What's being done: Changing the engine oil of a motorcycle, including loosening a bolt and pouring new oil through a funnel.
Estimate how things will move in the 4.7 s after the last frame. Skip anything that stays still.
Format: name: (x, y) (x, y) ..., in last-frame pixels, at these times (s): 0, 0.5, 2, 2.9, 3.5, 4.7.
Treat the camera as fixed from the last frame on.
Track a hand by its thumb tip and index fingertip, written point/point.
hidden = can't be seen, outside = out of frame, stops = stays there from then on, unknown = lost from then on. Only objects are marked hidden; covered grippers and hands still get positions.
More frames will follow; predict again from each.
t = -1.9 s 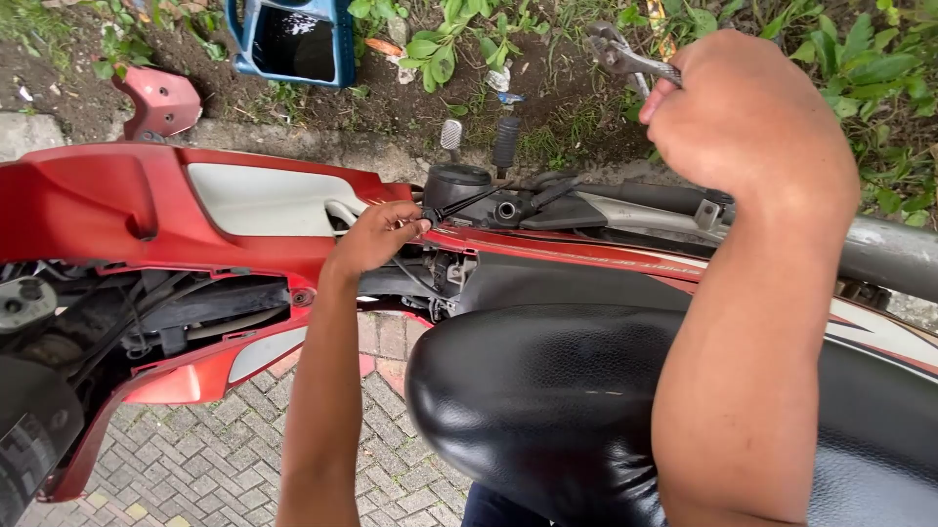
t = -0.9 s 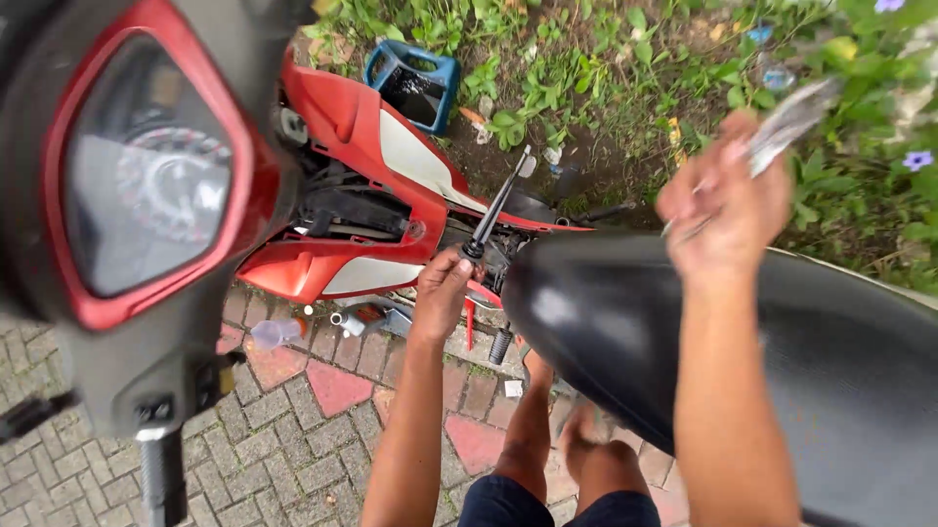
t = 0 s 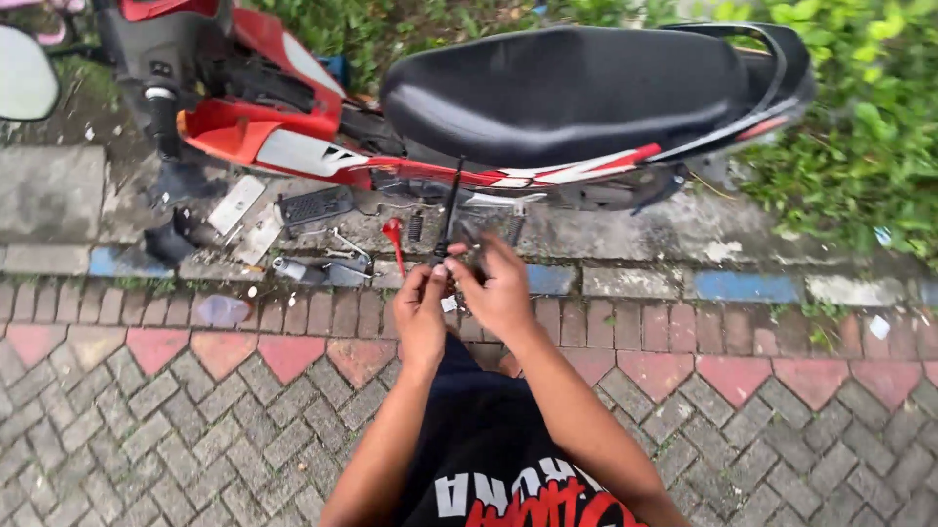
black oil dipstick: (450, 214) (315, 369) outside outside (247, 416) (151, 353)
metal pliers: (473, 249) (338, 420) outside outside (287, 442) (217, 364)
left hand: (441, 272)/(447, 281) (314, 422)/(324, 433) outside outside (244, 474)/(255, 489) (147, 412)/(131, 407)
right hand: (451, 258)/(453, 247) (318, 424)/(322, 416) outside outside (254, 465)/(261, 449) (188, 394)/(195, 372)

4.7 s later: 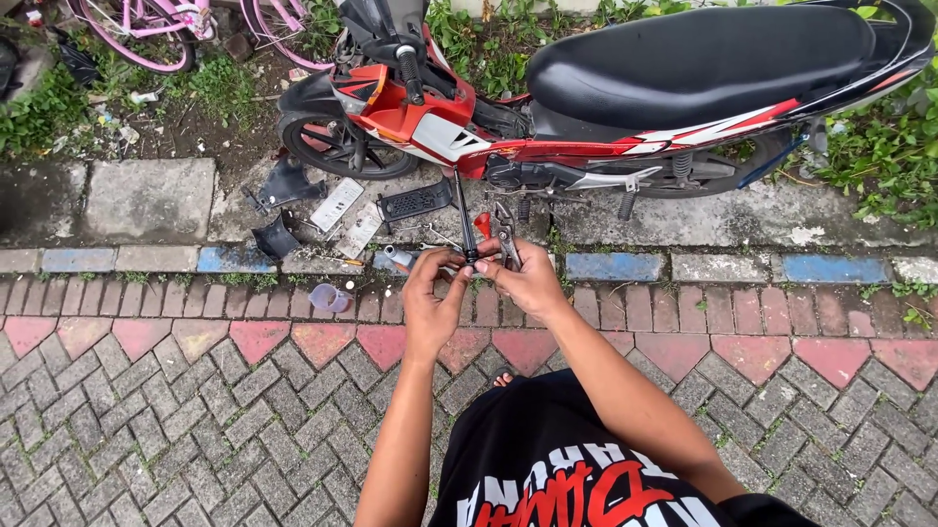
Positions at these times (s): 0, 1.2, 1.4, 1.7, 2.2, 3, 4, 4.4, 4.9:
black oil dipstick: (465, 222) (428, 242) (432, 235) (434, 240) (437, 208) (380, 228) (404, 206) (410, 202) (411, 201)
metal pliers: (507, 239) (468, 262) (472, 259) (476, 256) (470, 216) (439, 207) (449, 243) (463, 251) (462, 249)
left hand: (466, 269)/(460, 261) (431, 287)/(430, 283) (429, 284)/(427, 279) (436, 281)/(430, 275) (443, 247)/(441, 250) (387, 259)/(382, 258) (395, 216)/(395, 215) (396, 208)/(397, 206) (397, 207)/(396, 205)
right hand: (481, 266)/(483, 249) (445, 283)/(445, 264) (446, 279)/(448, 261) (452, 276)/(458, 267) (450, 240)/(457, 231) (427, 230)/(432, 225) (452, 253)/(454, 255) (466, 263)/(469, 264) (462, 259)/(466, 260)

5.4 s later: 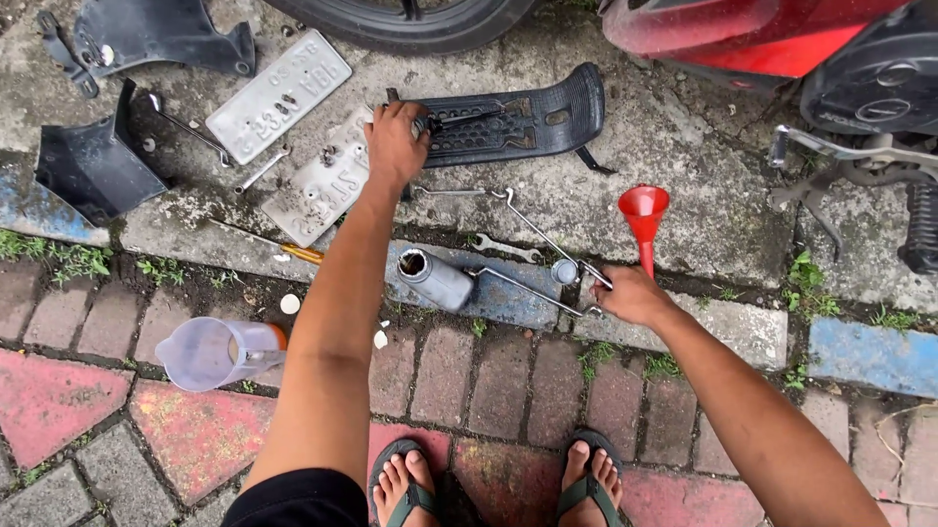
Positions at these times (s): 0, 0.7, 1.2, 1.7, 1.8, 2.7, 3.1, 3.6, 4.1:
metal pliers: (592, 272) (584, 226) (580, 217) (574, 227) (596, 237) stops
red plastic funnel: (643, 218) (643, 218) (643, 218) (643, 218) (643, 218) (643, 218) (643, 218) (645, 218) (665, 215)
left hand: (428, 136)/(426, 118) (361, 122)/(360, 92) (357, 151)/(354, 123) (377, 153)/(376, 156) (361, 164)/(358, 189) (294, 257)/(325, 248) (299, 244)/(335, 227) (284, 265)/(313, 237) (270, 224)/(301, 199)
right hand: (594, 308)/(597, 306) (583, 246)/(599, 234) (596, 251)/(598, 215) (567, 236)/(573, 219) (513, 273)/(529, 229) (512, 304)/(518, 242) (634, 242)/(684, 214) (623, 226)/(671, 194) (690, 201)/(686, 185)

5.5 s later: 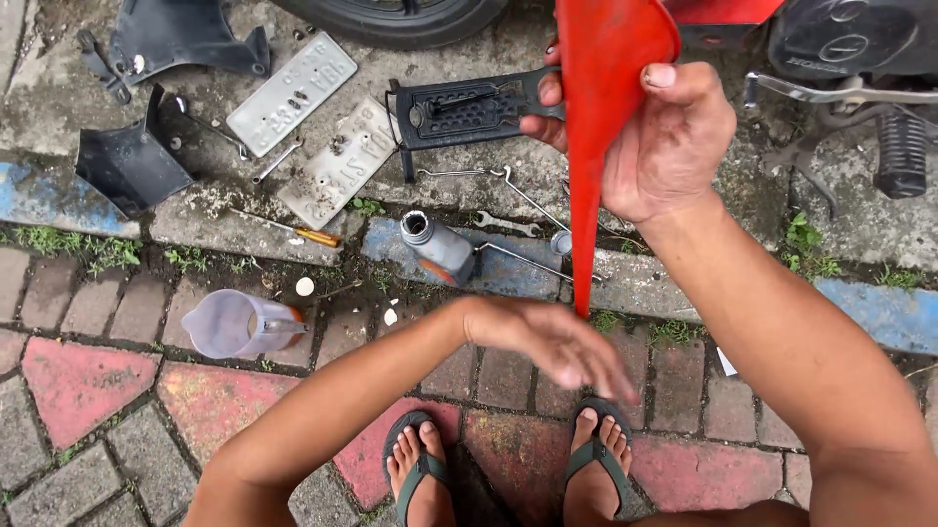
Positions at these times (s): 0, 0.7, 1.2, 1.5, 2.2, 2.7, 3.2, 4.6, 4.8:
red plastic funnel: (601, 95) (590, 106) (437, 225) (432, 188) (473, 136) (569, 93) (550, 90) (554, 93) (558, 92)
left hand: (571, 385)/(624, 392) (495, 421)/(578, 433) (541, 232)/(541, 205) (537, 206)/(526, 186) (466, 218)/(473, 195) (519, 197)/(515, 210) (495, 177)/(499, 120) (547, 249)/(553, 249) (570, 299)/(573, 286)
right hand: (656, 80)/(565, 37) (643, 109)/(552, 45) (453, 224)/(426, 128) (407, 204)/(427, 115) (487, 118)/(452, 71) (609, 67)/(555, 25) (518, 103)/(597, 5) (583, 70)/(557, 41) (597, 94)/(550, 43)

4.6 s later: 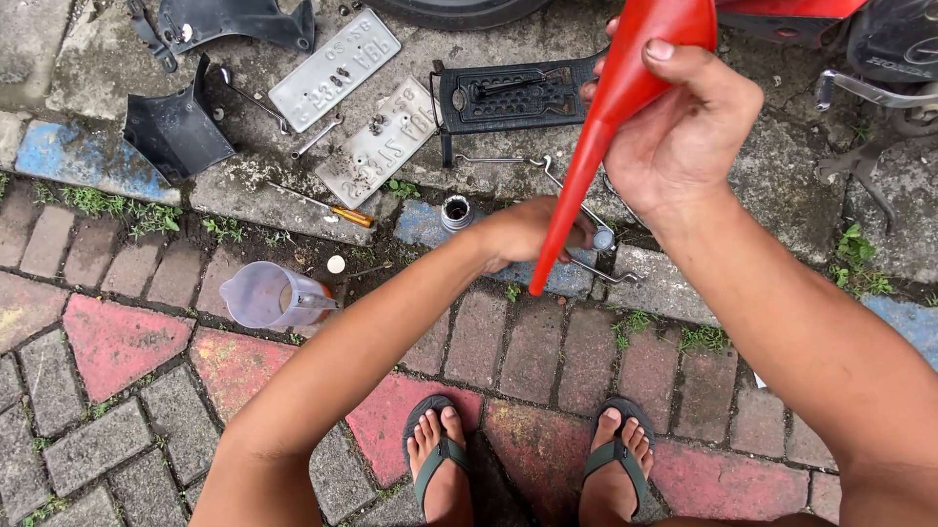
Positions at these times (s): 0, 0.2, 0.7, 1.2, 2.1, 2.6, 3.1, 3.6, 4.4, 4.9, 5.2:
red plastic funnel: (633, 76) (645, 74) (653, 78) (592, 85) (475, 271) (497, 324) (520, 315) (530, 189) (271, 59) (350, 81) (539, 118)
grey oil bottle: (466, 221) (466, 221) (466, 221) (466, 221) (466, 221) (466, 221) (466, 221) (473, 229) (479, 235) (515, 229) (595, 215)
left hand: (587, 243)/(592, 244) (609, 296)/(610, 283) (550, 280)/(562, 276) (509, 209)/(511, 222) (472, 167)/(473, 159) (456, 199)/(437, 200) (398, 192)/(374, 209) (533, 243)/(536, 143) (339, 89)/(303, 77) (403, 158)/(372, 83) (562, 206)/(571, 117)
right hand: (660, 54)/(631, 23) (678, 81)/(627, 24) (681, 89)/(640, 20) (572, 106)/(614, 1) (460, 322)/(430, 326) (492, 349)/(501, 380) (533, 352)/(536, 359) (508, 241)/(548, 104) (471, 265)/(497, 229) (512, 260)/(541, 213) (597, 248)/(641, 195)

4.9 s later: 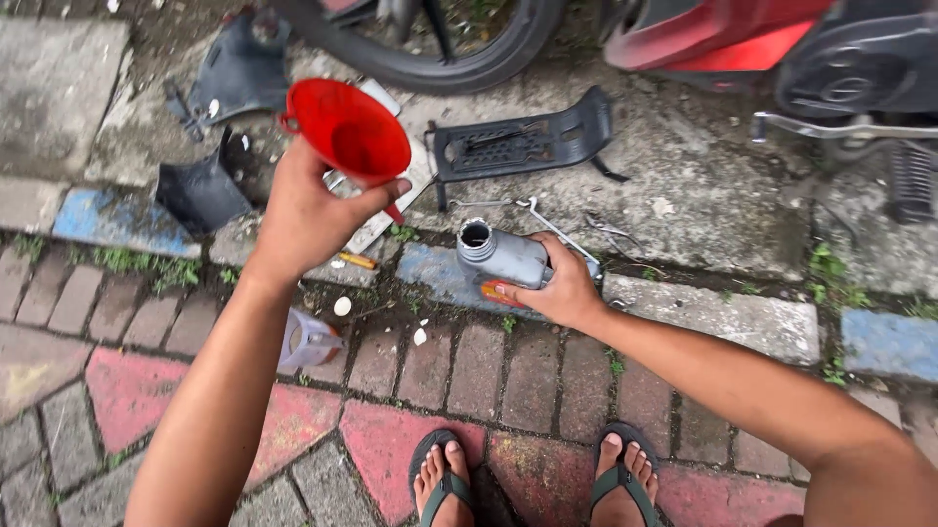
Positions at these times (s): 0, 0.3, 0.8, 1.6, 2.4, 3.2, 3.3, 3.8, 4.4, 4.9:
red plastic funnel: (356, 142) (500, 160) outside hidden hidden outside outside outside outside outside
grey oil bottle: (504, 259) (570, 241) (864, 224) hidden hidden outside outside outside outside outside
left hand: (400, 199)/(373, 142) (524, 225)/(523, 159) outside unknown
right hand: (502, 286)/(525, 243) (573, 269)/(607, 221) (897, 260)/outside unknown

